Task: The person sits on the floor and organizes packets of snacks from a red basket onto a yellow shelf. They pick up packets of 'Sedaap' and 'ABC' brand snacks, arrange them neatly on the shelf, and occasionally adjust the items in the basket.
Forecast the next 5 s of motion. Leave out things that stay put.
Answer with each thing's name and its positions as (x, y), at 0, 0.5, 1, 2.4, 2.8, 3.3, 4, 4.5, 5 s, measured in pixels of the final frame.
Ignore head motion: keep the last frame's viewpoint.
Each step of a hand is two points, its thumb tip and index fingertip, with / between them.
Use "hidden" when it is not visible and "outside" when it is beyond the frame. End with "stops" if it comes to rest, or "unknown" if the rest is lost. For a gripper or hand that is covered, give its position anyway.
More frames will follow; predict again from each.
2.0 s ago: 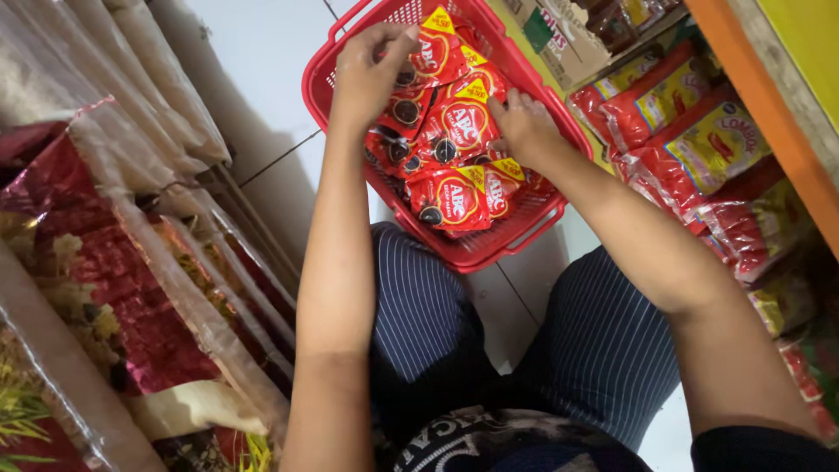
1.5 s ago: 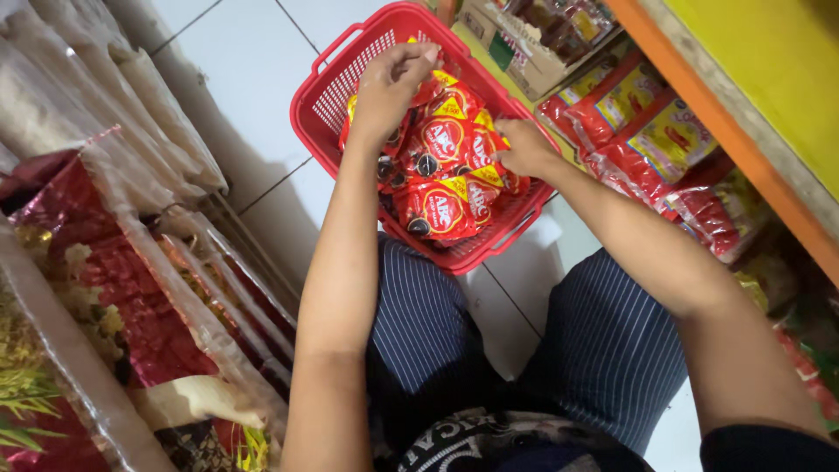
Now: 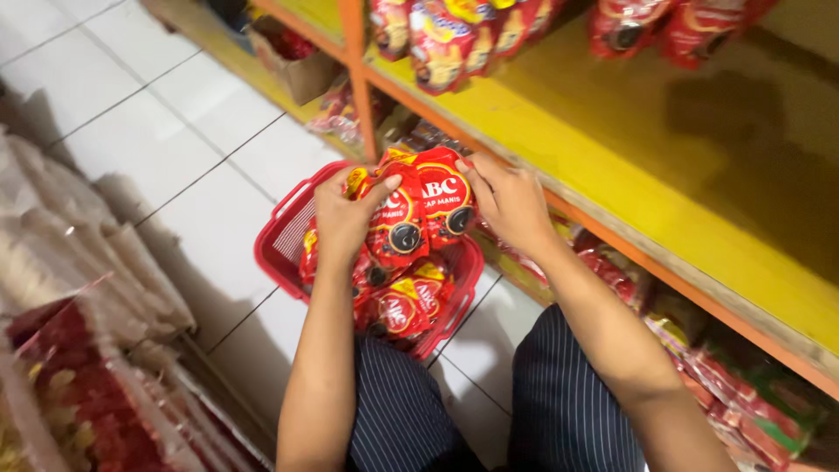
red ABC soy sauce pouch: (443, 197) (561, 34) (533, 60) (546, 58) (542, 54) (553, 32) (553, 32) hidden hidden
red ABC soy sauce pouch: (393, 216) (430, 171) (448, 154) (430, 182) (429, 182) (428, 179) (517, 73) (525, 121) (525, 121)
left hand: (395, 179)/(384, 176) (400, 143)/(389, 141) (419, 134)/(407, 132) (422, 150)/(416, 140) (424, 154)/(419, 142) (424, 154)/(418, 143) (411, 142)/(391, 111) (421, 163)/(427, 152) (353, 201)/(355, 196)
right hand: (467, 171)/(472, 175) (609, 21)/(590, 30) (505, 87)/(543, 63) (560, 53)/(549, 72) (514, 93)/(560, 70) (538, 79)/(586, 45) (535, 77)/(523, 88) (561, 98)/(587, 79) (421, 252)/(428, 245)

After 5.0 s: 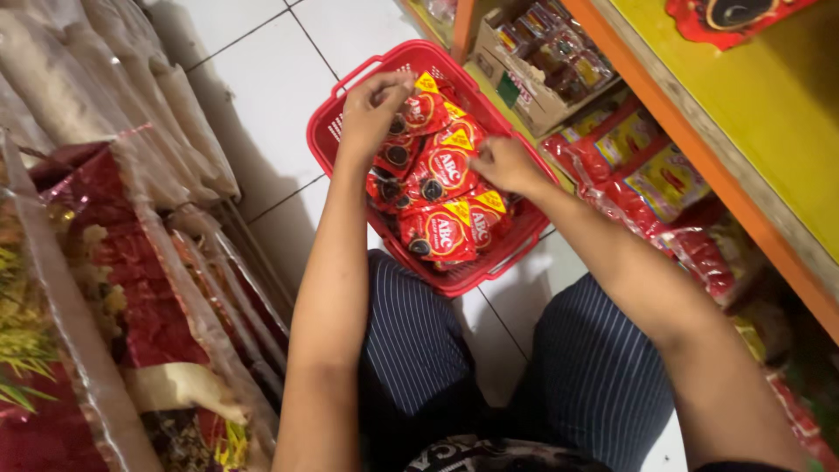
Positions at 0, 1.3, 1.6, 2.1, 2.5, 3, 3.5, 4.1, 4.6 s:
red ABC soy sauce pouch: (443, 168) (448, 148) (464, 111) outside outside outside outside outside hidden
red ABC soy sauce pouch: (413, 111) (377, 60) (367, 35) (428, 38) (474, 42) (491, 42) (493, 42) (521, 54) outside
left hand: (405, 85)/(409, 80) (359, 46)/(355, 33) (342, 20)/(341, 12) (403, 4)/outside (456, 8)/outside (471, 11)/(468, 1) (475, 13)/(473, 2) (497, 25)/(497, 14) (472, 8)/(505, 10)
right hand: (470, 164)/(479, 157) (466, 135)/(463, 131) (493, 97)/(485, 89) outside outside outside outside (576, 58)/(599, 10) outside

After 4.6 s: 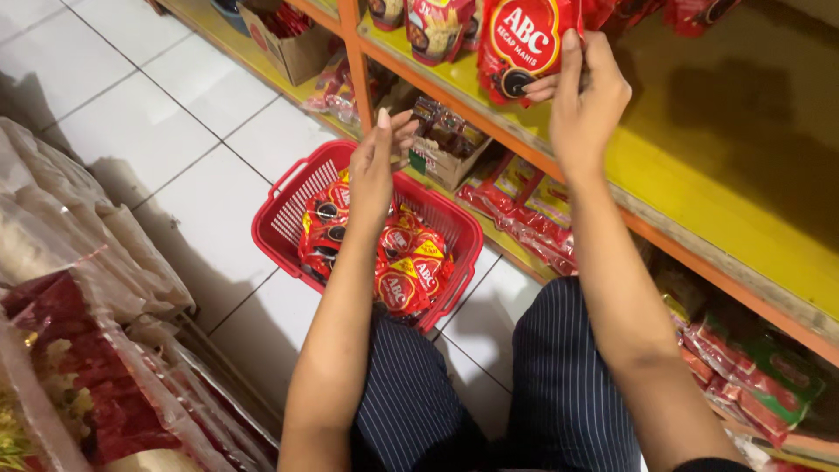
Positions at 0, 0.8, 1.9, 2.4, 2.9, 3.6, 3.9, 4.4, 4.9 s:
red ABC soy sauce pouch: (524, 39) hidden (572, 96) stops
red ABC soy sauce pouch: (397, 291) (397, 291) (406, 301) (428, 232) (619, 73) (637, 53) (646, 25) outside outside
red ABC soy sauce pouch: hidden (375, 216) (346, 181) (349, 162) (443, 147) (481, 135) (490, 133) (544, 115) (615, 76)
left hand: (382, 117)/(409, 113) (367, 174)/(385, 178) (318, 168)/(324, 161) (326, 143)/(332, 140) (415, 122)/(422, 116) (458, 109)/(464, 102) (470, 104)/(477, 97) (530, 78)/(536, 72) (512, 109)/(519, 86)
right hand: (570, 38)/(557, 45) (436, 277)/(435, 250) (422, 287)/(430, 278) (441, 216)/(434, 206) (634, 30)/(638, 24) (603, 85)/(674, 61) (613, 59)/(676, 37) (583, 109)/(605, 60) (664, 64)/(680, 64)

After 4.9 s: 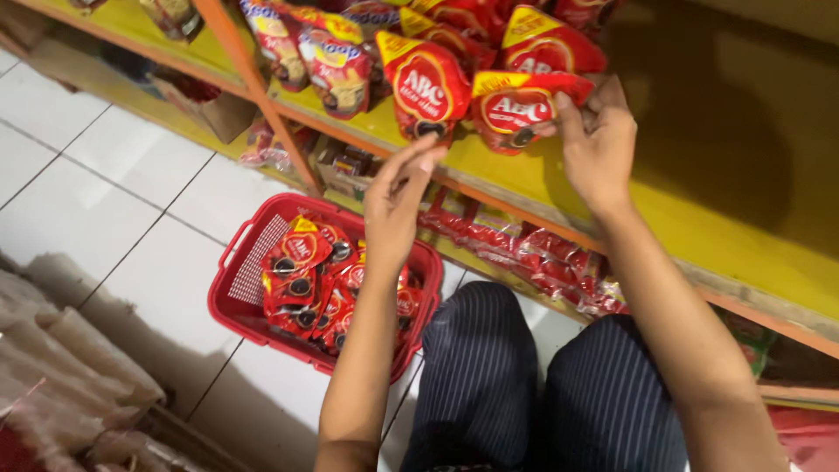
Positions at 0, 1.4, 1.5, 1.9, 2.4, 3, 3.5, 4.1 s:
red ABC soy sauce pouch: (522, 110) hidden hidden hidden (574, 133) stops
red ABC soy sauce pouch: hidden (329, 232) (338, 234) (343, 234) (348, 255) (399, 258) (395, 262) (471, 142)
red ABC soy sauce pouch: hidden hidden hidden hidden hidden (358, 296) (372, 308) (336, 249)
left hand: (427, 164)/(429, 139) (327, 287)/(291, 293) (336, 292)/(298, 292) (328, 301)/(310, 298) (308, 277)/(304, 273) (341, 276)/(335, 266) (375, 298)/(351, 285) (328, 235)/(319, 223)
right hand: (561, 98)/(575, 95) (344, 223)/(339, 218) (348, 228)/(345, 222) (365, 211)/(358, 208) (361, 209)/(355, 210) (414, 222)/(408, 224) (415, 227)/(406, 228) (530, 97)/(517, 90)

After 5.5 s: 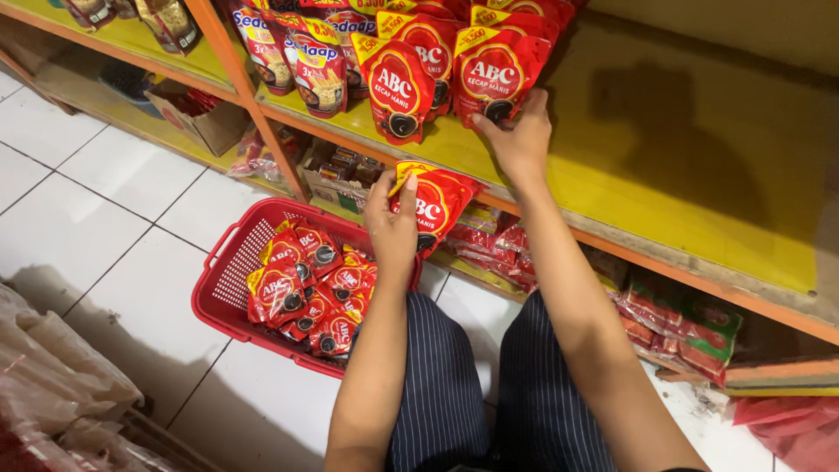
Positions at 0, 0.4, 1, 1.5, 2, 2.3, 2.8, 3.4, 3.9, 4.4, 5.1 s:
red ABC soy sauce pouch: (433, 205) (435, 201) (479, 105) (485, 93) (486, 84) (486, 84) hidden hidden hidden hidden hidden
red ABC soy sauce pouch: hidden hidden (431, 196) (434, 194) (434, 193) (427, 194) (471, 122) hidden hidden hidden (468, 105)
red ABC soy sauce pouch: hidden hidden hidden hidden hidden hidden hidden hidden (326, 245) (308, 251) (378, 231)
red ABC soy sauce pouch: hidden hidden hidden hidden hidden hidden hidden hidden (303, 258) (305, 271) (348, 235)
red ABC soy sauce pouch: (278, 291) (278, 291) (278, 291) (278, 291) (278, 291) (278, 291) (278, 291) (278, 291) (293, 290) (300, 289) (316, 244)
left hand: (412, 178)/(404, 174) (409, 177)/(408, 172) (408, 178)/(410, 167) (412, 177)/(412, 168) (411, 174)/(411, 165) (400, 171)/(405, 162) (400, 174)/(403, 149) (324, 250)/(328, 237) (289, 297)/(260, 296) (309, 288)/(291, 295) (313, 232)/(291, 209)
right hand: (477, 115)/(525, 91) (477, 199)/(469, 173) (512, 92)/(506, 111) (469, 127)/(529, 99) (472, 118)/(530, 91) (449, 197)/(450, 176) (497, 117)/(498, 115) (381, 258)/(373, 238) (344, 263)/(350, 245) (313, 254)/(323, 245) (367, 217)/(368, 206)

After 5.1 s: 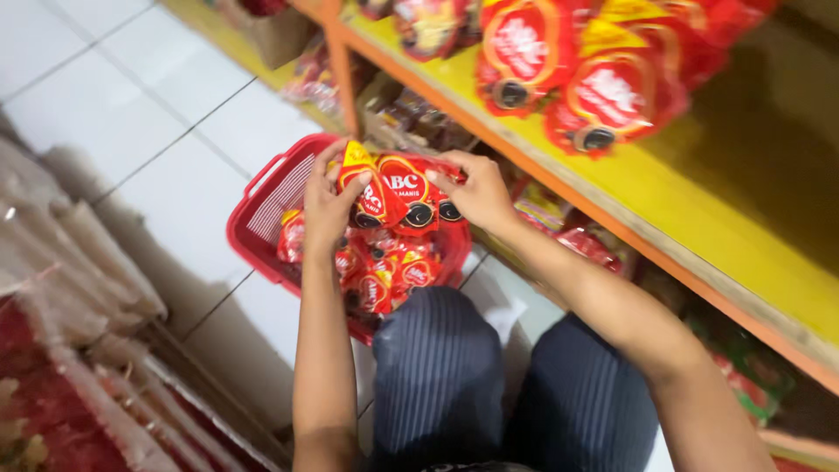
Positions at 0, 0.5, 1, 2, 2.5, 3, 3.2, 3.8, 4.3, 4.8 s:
red ABC soy sauce pouch: (439, 194) (577, 204) (634, 107) (615, 84) (640, 42) (612, 66) (622, 70) stops
red ABC soy sauce pouch: (404, 190) hidden hidden hidden hidden hidden hidden (487, 115) (508, 17) outside
red ABC soy sauce pouch: (370, 194) (513, 189) (505, 200) (511, 190) (515, 192) (508, 190) (500, 183) (450, 174) (490, 127) (503, 114)
left hand: (367, 178)/(347, 148) (487, 138)/(471, 132) (468, 154)/(462, 151) (481, 150)/(471, 150) (483, 152)/(472, 151) (480, 148)/(469, 146) (469, 142)/(464, 140) (412, 125)/(416, 105) (481, 89)/(465, 56) (508, 64)/(495, 50)
right hand: (429, 174)/(431, 162) (554, 174)/(556, 154) (627, 81)/(626, 71) (566, 84)/(607, 75) (602, 45)/(645, 45) (561, 92)/(618, 58) (594, 88)/(644, 79) (509, 112)/(495, 117) (551, 15)/(533, 26) outside

